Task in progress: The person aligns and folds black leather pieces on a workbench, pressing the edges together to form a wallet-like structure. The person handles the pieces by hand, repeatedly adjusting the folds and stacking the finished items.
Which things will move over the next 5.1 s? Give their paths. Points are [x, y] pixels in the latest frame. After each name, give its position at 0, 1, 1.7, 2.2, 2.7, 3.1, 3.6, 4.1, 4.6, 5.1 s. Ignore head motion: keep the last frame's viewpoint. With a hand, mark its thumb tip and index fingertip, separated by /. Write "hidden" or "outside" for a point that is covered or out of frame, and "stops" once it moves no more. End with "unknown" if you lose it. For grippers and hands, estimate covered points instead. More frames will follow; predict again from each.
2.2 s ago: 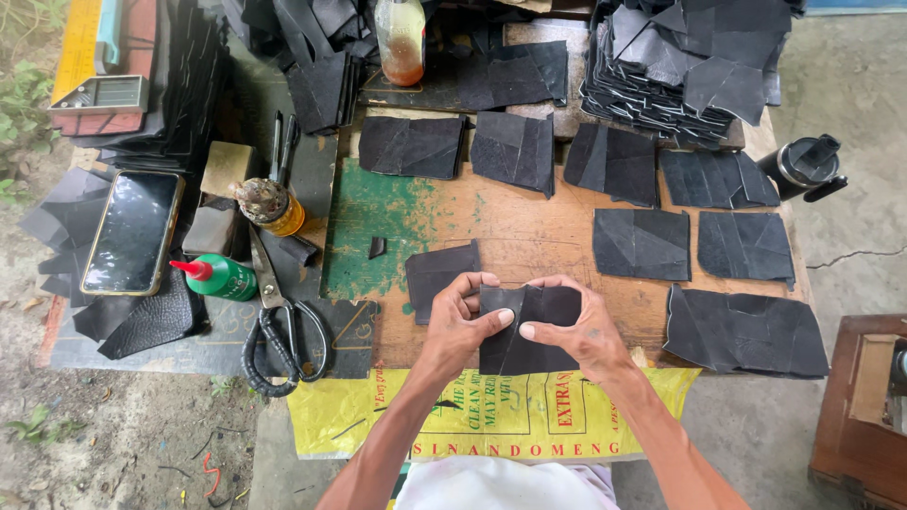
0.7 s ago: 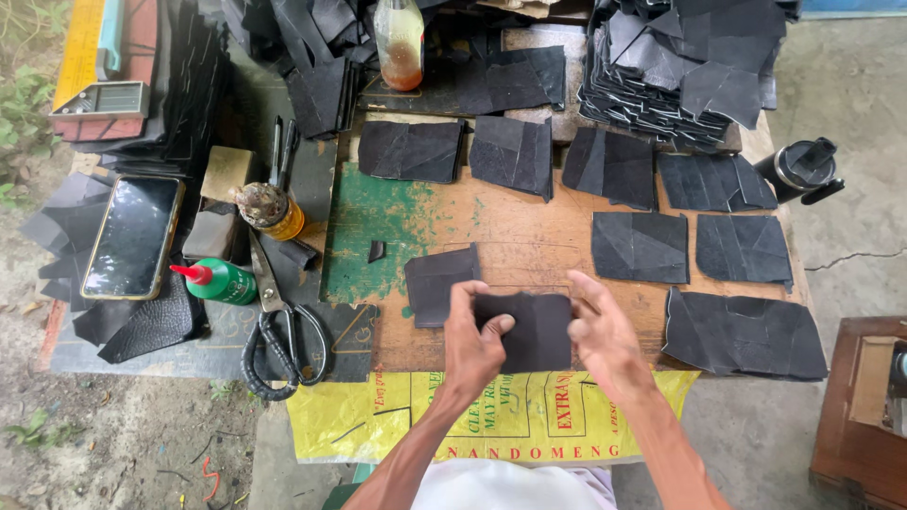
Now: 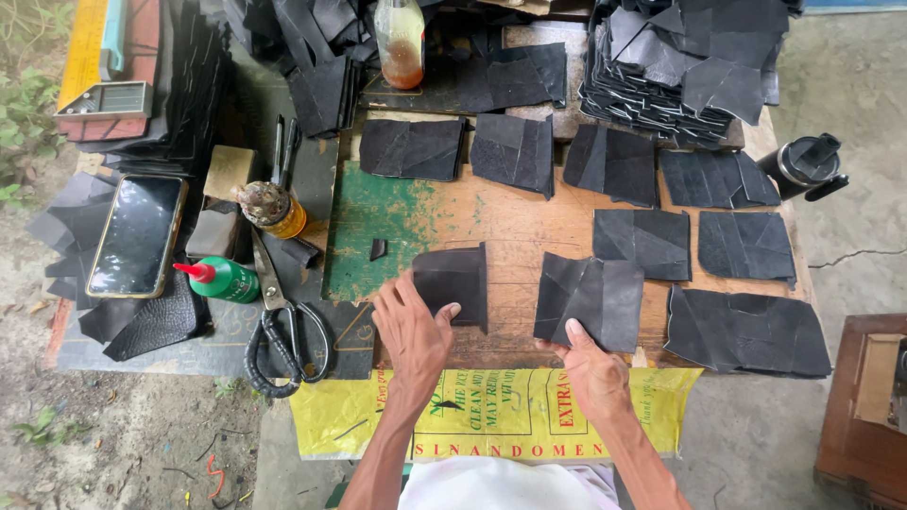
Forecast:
black patchwork leather piece with diagonal seams: [588, 302] [580, 289] [579, 283] [576, 277] [577, 275] [575, 275] [576, 276] [576, 275] [576, 276] [579, 284]
black leather piece with edge strip: [451, 285] [469, 265] [474, 267] stops
left hand: [455, 306]/[409, 274] [488, 313]/[460, 275] [499, 317]/[470, 280] [500, 316]/[471, 278] [494, 313]/[468, 280] [493, 314]/[469, 279] [488, 314]/[472, 281] [478, 316]/[475, 284] [505, 313]/[477, 277] [505, 312]/[479, 279]
right hand: [575, 325]/[572, 308] [554, 319]/[549, 304] [551, 313]/[549, 292] [547, 308]/[544, 293] [548, 305]/[548, 285] [546, 306]/[547, 288] [547, 307]/[548, 289] [559, 305]/[555, 286] [532, 311]/[551, 292] [530, 312]/[558, 289]

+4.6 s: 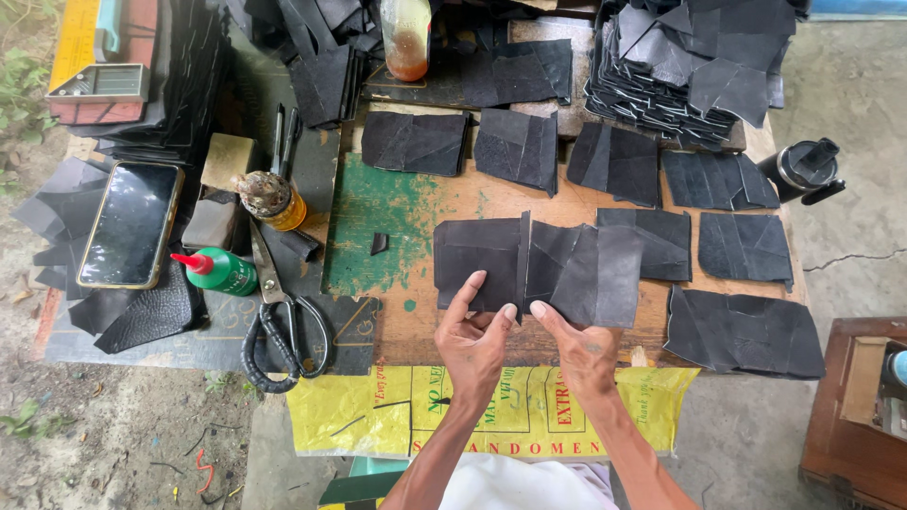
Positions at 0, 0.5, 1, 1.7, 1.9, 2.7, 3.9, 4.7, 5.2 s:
black patchwork leather piece with diagonal seams: [582, 273] [587, 281] [582, 284] [560, 277] [530, 288] [564, 305] stops
left hand: [511, 310]/[482, 273] [511, 309]/[484, 274] [511, 306]/[484, 276] [508, 301]/[482, 266] [507, 310]/[486, 268] [486, 312]/[490, 274] [479, 306]/[490, 276] [502, 312]/[491, 281] [506, 312]/[489, 278]
right hand: [538, 308]/[557, 289] [536, 309]/[565, 286] [532, 311]/[557, 290] [566, 303]/[592, 273] [579, 276]/[614, 226] [543, 291]/[542, 277] [541, 285]/[543, 267] [541, 289]/[552, 282] [541, 291]/[538, 281]

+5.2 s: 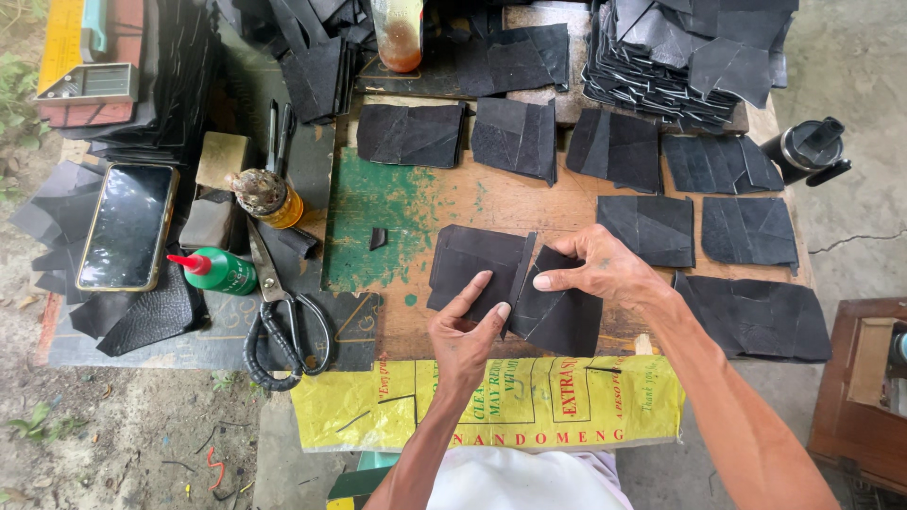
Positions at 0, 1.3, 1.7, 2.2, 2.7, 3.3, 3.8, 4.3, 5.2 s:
black patchwork leather piece with diagonal seams: [558, 302] [552, 312] [543, 316] [539, 319] [539, 319] [554, 344] [547, 342] [539, 340] [536, 338]
black leather piece with edge strip: [478, 275] [474, 281] [470, 279] [469, 278] [470, 278] [487, 322] [464, 333] stops
left hand: [506, 309]/[488, 275] [505, 304]/[485, 281] [502, 300]/[481, 282] [504, 296]/[479, 284] [503, 296]/[480, 285] [498, 332]/[487, 240] [505, 318]/[525, 277] [502, 320]/[522, 289] [506, 317]/[516, 290]
right hand: [541, 288]/[538, 277] [534, 297]/[528, 285] [528, 298]/[524, 288] [525, 294]/[520, 285] [523, 293]/[520, 282] [535, 325]/[550, 320] [532, 301]/[526, 301] [528, 308]/[526, 307] [527, 322]/[531, 316]

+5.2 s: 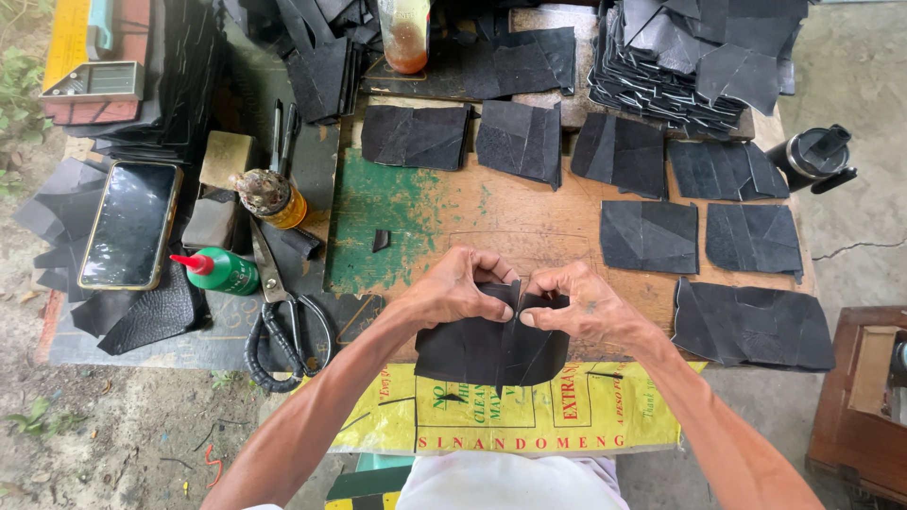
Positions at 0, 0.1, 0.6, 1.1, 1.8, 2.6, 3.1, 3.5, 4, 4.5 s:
left hand: [506, 318]/[516, 291] [506, 316]/[513, 288] [503, 312]/[508, 286] [504, 316]/[508, 286] [500, 307]/[505, 282] [501, 298]/[507, 272] [497, 297]/[510, 268] [499, 305]/[515, 257] [500, 309]/[513, 274] [502, 321]/[520, 290]
right hand: [527, 323]/[532, 317] [528, 319]/[531, 313] [525, 308]/[528, 305] [522, 312]/[531, 314] [522, 304]/[522, 299] [523, 301]/[526, 298] [523, 304]/[524, 301] [519, 305]/[521, 299] [522, 310]/[531, 307] [527, 322]/[534, 322]

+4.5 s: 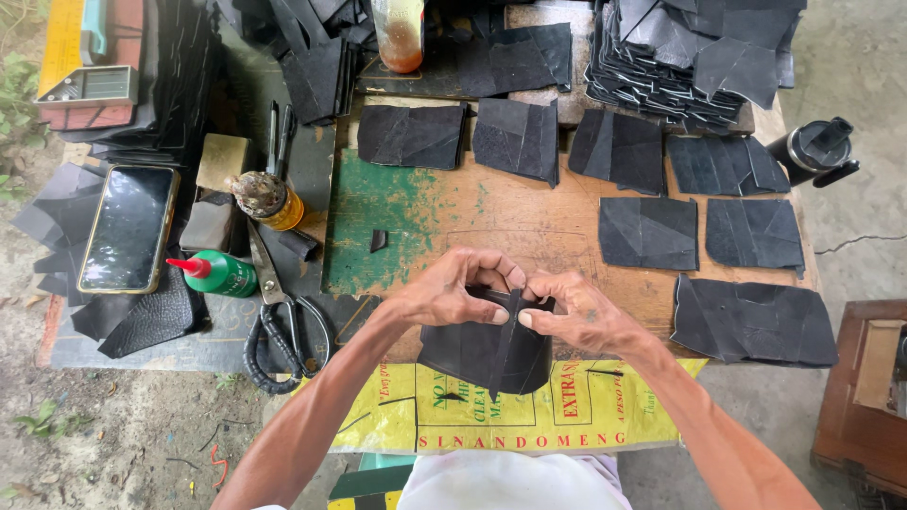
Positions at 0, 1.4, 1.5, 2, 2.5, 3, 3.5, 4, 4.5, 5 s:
black patchwork leather piece with diagonal seams: [526, 347] [481, 243] [482, 243] [484, 241] [480, 246] [480, 257] [470, 260] stops
black leather piece with edge strip: [462, 340] [555, 267] [555, 265] [554, 264] [553, 263] [557, 267] [546, 267] stops
left hand: [500, 320]/[518, 289] [469, 251]/[436, 222] [465, 252]/[435, 217] [494, 276]/[478, 248] [490, 273]/[474, 248] [392, 238]/[375, 232] [492, 268]/[486, 265] [510, 254]/[495, 269] [506, 266]/[498, 278] [505, 264]/[498, 268]
right hand: [525, 321]/[532, 321] [524, 318]/[513, 273] [524, 319]/[513, 273] [522, 319]/[509, 269] [538, 316]/[525, 280] [536, 304]/[530, 279] [533, 284]/[531, 265] [528, 283]/[525, 257] stops

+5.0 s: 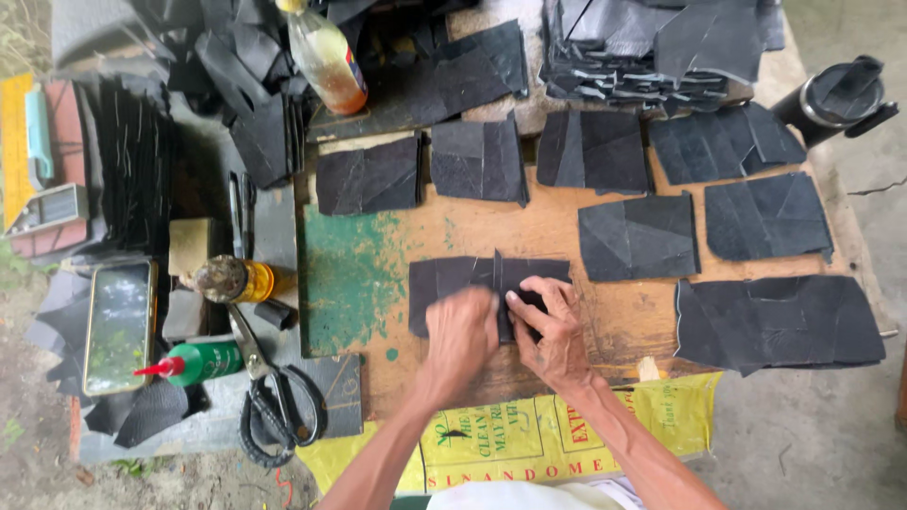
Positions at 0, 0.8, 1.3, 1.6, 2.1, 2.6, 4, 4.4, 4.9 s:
black leather piece with edge strip: [536, 295] [534, 300] [535, 296] [537, 297] [537, 301] [537, 299] [536, 333] stops
left hand: [491, 300]/[484, 308] [492, 283]/[484, 297] [498, 321]/[487, 331] [499, 326]/[488, 337] [484, 368]/[480, 371] [495, 329]/[484, 342] [483, 330]/[474, 340] stops
right hand: [516, 316]/[509, 297] [516, 319]/[509, 301] [524, 311]/[517, 297] [526, 311]/[519, 298] [525, 313]/[518, 299] [514, 321]/[507, 302] [498, 322]/[491, 308] stops

